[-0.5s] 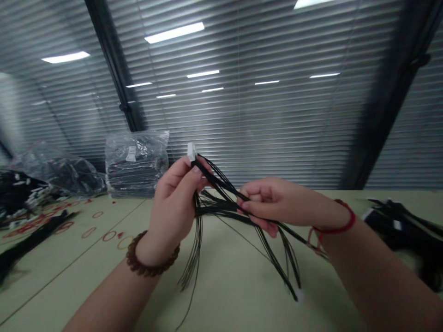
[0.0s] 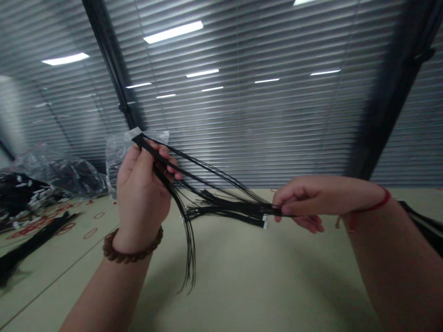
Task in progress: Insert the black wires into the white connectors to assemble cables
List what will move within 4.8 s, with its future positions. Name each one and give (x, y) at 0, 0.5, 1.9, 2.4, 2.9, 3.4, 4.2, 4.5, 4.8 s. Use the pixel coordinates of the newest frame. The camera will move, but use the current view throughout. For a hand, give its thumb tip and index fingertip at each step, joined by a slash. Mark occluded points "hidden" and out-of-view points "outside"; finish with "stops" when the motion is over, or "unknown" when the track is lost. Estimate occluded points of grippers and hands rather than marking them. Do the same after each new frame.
black wire harness with white connectors: (197, 177) (273, 143) (276, 216) (284, 284) (275, 289) (267, 289) (253, 281) (254, 283) (256, 285)
left hand: (159, 144)/(158, 149) (185, 162)/(184, 168) (312, 330)/outside outside (249, 231)/(258, 223) (248, 250)/(249, 248) (247, 268)/(243, 285) (247, 269)/(247, 282) (245, 293)/(253, 290)
right hand: (277, 215)/(285, 224) (397, 104)/(388, 94) (266, 159)/(269, 167) (247, 234)/(252, 242) (245, 265)/(251, 267) (242, 265)/(250, 269) (252, 262)/(242, 262) (251, 278)/(251, 264) (245, 265)/(252, 263)

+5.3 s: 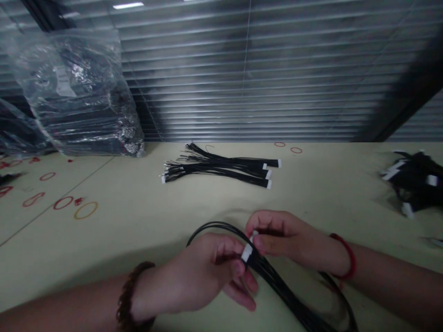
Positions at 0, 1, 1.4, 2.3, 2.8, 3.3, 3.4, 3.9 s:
black wire harness with white connectors: (267, 270) (265, 255) (260, 273) (261, 271) (268, 272) (268, 274) (267, 271) (264, 275)
left hand: (245, 267)/(252, 279) (244, 229)/(243, 214) (250, 255)/(261, 236) (255, 254)/(259, 237) (255, 247)/(255, 232) (252, 246)/(251, 228) (251, 247)/(251, 228) (249, 252)/(258, 234)
right hand: (251, 242)/(248, 242) (332, 287)/(343, 301) (265, 269)/(273, 300) (278, 270)/(285, 293) unknown

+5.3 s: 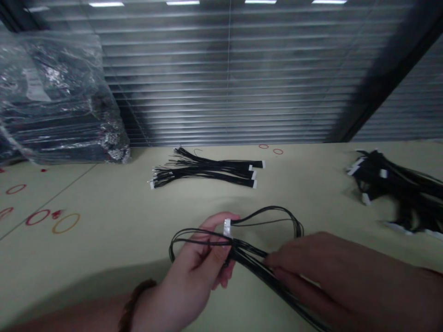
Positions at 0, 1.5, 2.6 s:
black wire harness with white connectors: (249, 255) (252, 263) (252, 270)
left hand: (234, 236)/(236, 221) (237, 241)/(238, 228) (238, 252)/(244, 235)
right hand: (277, 267)/(272, 288) (290, 211)/(291, 227) (271, 250)/(280, 274)

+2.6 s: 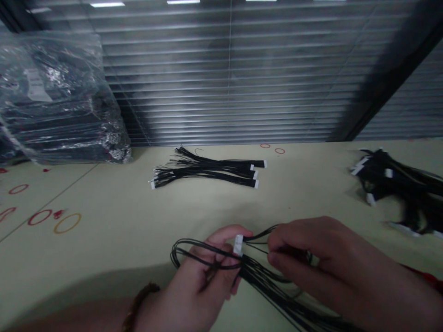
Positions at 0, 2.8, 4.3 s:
black wire harness with white connectors: (256, 273) (255, 263) (252, 269)
left hand: (241, 255)/(247, 237) (233, 243)/(238, 225) (237, 252)/(246, 235)

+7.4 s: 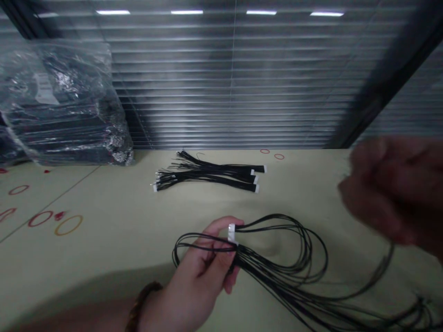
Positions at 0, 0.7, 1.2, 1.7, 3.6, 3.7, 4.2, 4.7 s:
black wire harness with white connectors: (255, 262) (252, 264) (257, 277) (250, 252) (254, 262) (253, 263) (253, 265) (257, 276)
left hand: (236, 243)/(240, 228) (237, 245)/(242, 229) (243, 260)/(252, 242) (229, 230)/(230, 217) (235, 241)/(239, 225) (235, 242)/(241, 226) (233, 245)/(240, 227) (245, 263)/(252, 243)
right hand: (323, 194)/(309, 220) (279, 249)/(279, 265) (269, 253)/(263, 265) (330, 278)/(332, 296) unknown

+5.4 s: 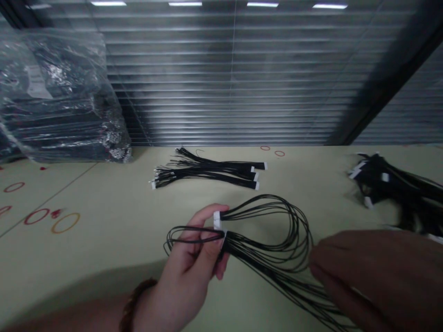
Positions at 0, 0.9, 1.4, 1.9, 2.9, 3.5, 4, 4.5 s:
black wire harness with white connectors: (248, 250) (251, 257) (253, 265) (251, 268) stops
left hand: (224, 229)/(226, 211) (229, 236)/(234, 219) (233, 247)/(240, 225) (235, 254)/(244, 231) (232, 263)/(239, 235) (234, 262)/(242, 235) (232, 261)/(240, 234) (233, 265)/(243, 237)
right hand: (301, 255)/(300, 256) (423, 123)/(383, 193) (279, 245)/(281, 266) (276, 255)/(275, 275) (282, 269)/(281, 288) (284, 270)/(283, 292) unknown

